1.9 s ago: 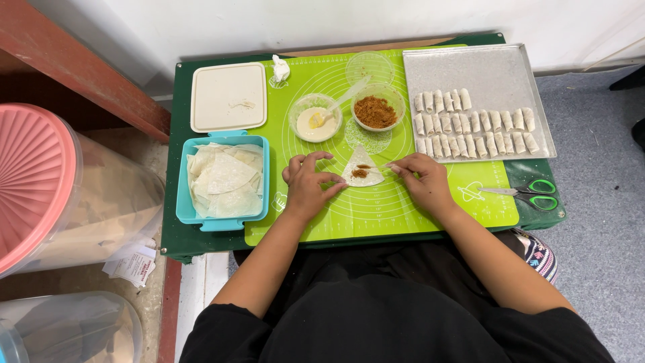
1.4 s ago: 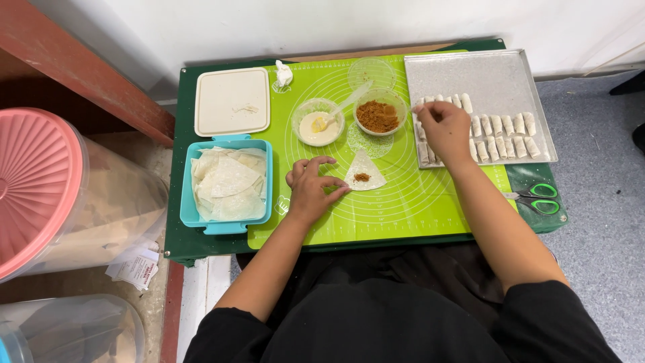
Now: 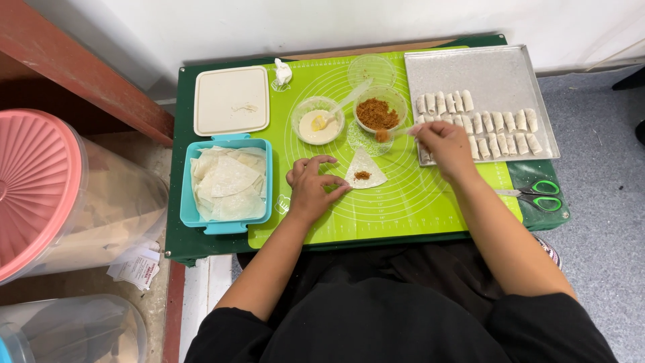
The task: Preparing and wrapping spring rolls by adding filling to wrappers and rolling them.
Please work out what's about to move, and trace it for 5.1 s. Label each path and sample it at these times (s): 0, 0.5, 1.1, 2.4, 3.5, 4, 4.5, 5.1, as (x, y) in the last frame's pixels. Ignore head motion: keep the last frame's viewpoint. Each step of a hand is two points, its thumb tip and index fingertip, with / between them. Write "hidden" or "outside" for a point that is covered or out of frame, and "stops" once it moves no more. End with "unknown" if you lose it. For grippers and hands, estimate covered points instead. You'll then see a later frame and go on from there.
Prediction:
small clear plastic spoon: (398, 132) (384, 168) (380, 171) (378, 175) (377, 179) (385, 172) (381, 172) (379, 176)
right hand: (416, 130)/(411, 135) (396, 167)/(395, 166) (393, 171)/(388, 170) (393, 181)/(386, 181) (391, 189)/(384, 187) (397, 178)/(393, 175) (392, 176)/(389, 175) (384, 176)/(384, 177)

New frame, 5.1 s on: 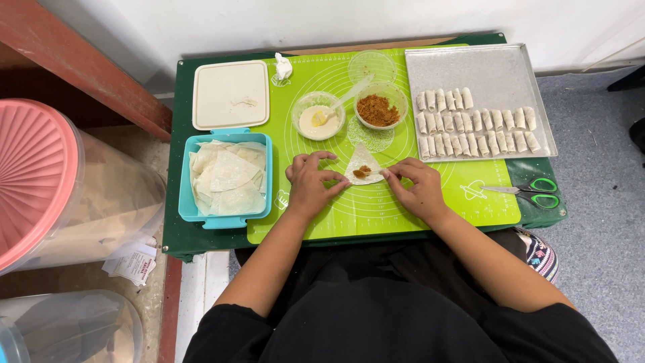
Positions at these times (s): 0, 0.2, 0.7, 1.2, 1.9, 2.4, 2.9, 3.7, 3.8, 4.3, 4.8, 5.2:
small clear plastic spoon: (380, 171) (388, 149) (400, 103) hidden hidden hidden hidden hidden hidden hidden hidden hidden
pastry brush with yellow bristles: (342, 101) (342, 101) (342, 101) (340, 99) (346, 117) (361, 117) (368, 117) (372, 115) (372, 115) (376, 110) (373, 106) (372, 97)
left hand: (345, 182)/(343, 181) (345, 182)/(343, 181) (345, 183)/(341, 181) (324, 153)/(299, 137) (309, 132)/(290, 125) (305, 133)/(291, 117) (302, 131)/(287, 113) (305, 132)/(290, 112) (305, 132)/(291, 112) (304, 132)/(290, 113) (308, 134)/(294, 115) (308, 136)/(296, 121)
right hand: (385, 171)/(385, 173) (402, 147)/(403, 151) (411, 96)/(421, 90) (350, 90)/(368, 62) (372, 106)/(361, 109) (401, 110)/(388, 108) (415, 110)/(400, 107) (413, 103)/(406, 91) (415, 103)/(409, 91) (415, 110)/(407, 98) (407, 120)/(398, 110) (417, 100)/(402, 95)

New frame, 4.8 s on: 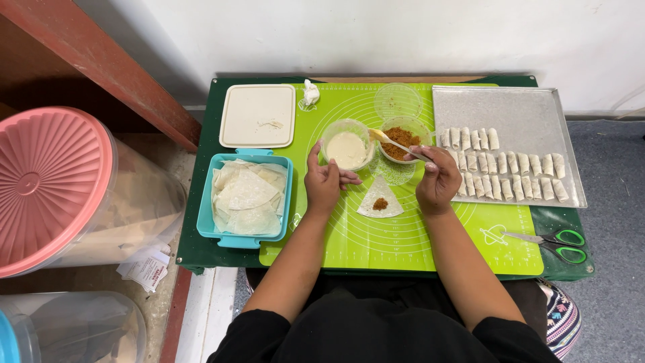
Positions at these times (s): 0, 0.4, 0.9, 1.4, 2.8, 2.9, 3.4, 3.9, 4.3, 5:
pastry brush with yellow bristles: (400, 146) (399, 136) (418, 151) (423, 172) (413, 182) (409, 183) (417, 181) (415, 178) (422, 171) (378, 156)
left hand: (331, 163)/(319, 144) (331, 165)/(321, 149) (352, 188)/(359, 180) (370, 209)/(379, 194) (365, 211)/(371, 195) (365, 211)/(371, 195) (365, 211)/(371, 196) (365, 211)/(372, 195) (365, 211)/(372, 194) (346, 193)/(349, 188)
right hand: (433, 162)/(424, 151) (446, 144)/(430, 137) (473, 157)/(457, 157) (476, 173)/(460, 173) (463, 184)/(446, 187) (457, 184)/(440, 188) (466, 186)/(449, 188) (460, 185)/(443, 187) (478, 184)/(460, 184) (412, 161)/(421, 144)

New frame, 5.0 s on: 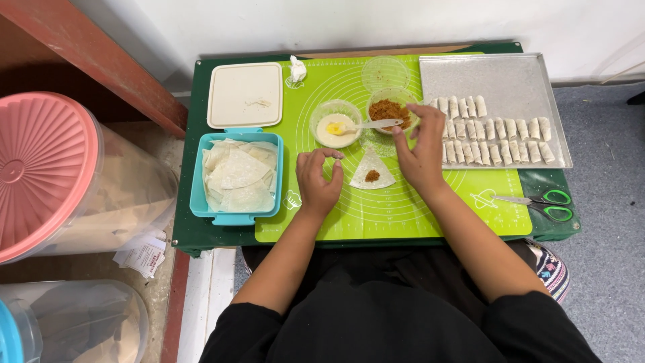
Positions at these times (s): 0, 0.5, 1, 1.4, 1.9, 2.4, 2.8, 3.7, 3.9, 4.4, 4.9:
left hand: (337, 164)/(339, 159) (349, 183)/(340, 184) (353, 185)/(344, 185) (356, 183)/(347, 182) (360, 181)/(353, 180) (362, 186)/(364, 183) (365, 189)/(366, 183) (365, 206)/(370, 186) stops
right hand: (400, 127)/(407, 109) (397, 182)/(402, 185) (390, 182)/(395, 181) (380, 187)/(383, 179) (379, 187)/(380, 181) (379, 186)/(380, 183) (381, 186)/(381, 184) (384, 186)/(382, 184) (387, 185)/(381, 181) (389, 177)/(379, 169) (389, 184)/(380, 178)

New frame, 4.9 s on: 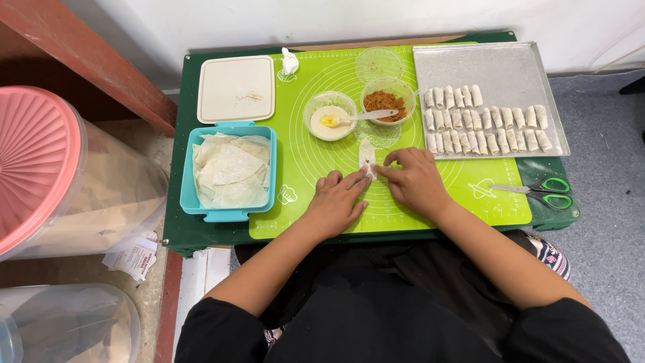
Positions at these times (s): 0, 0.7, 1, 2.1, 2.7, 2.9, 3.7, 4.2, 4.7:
left hand: (363, 203)/(369, 180) (364, 193)/(366, 168) (360, 187)/(365, 166) (363, 178)/(361, 175) (363, 178)/(362, 176) (361, 175)/(359, 173) stops

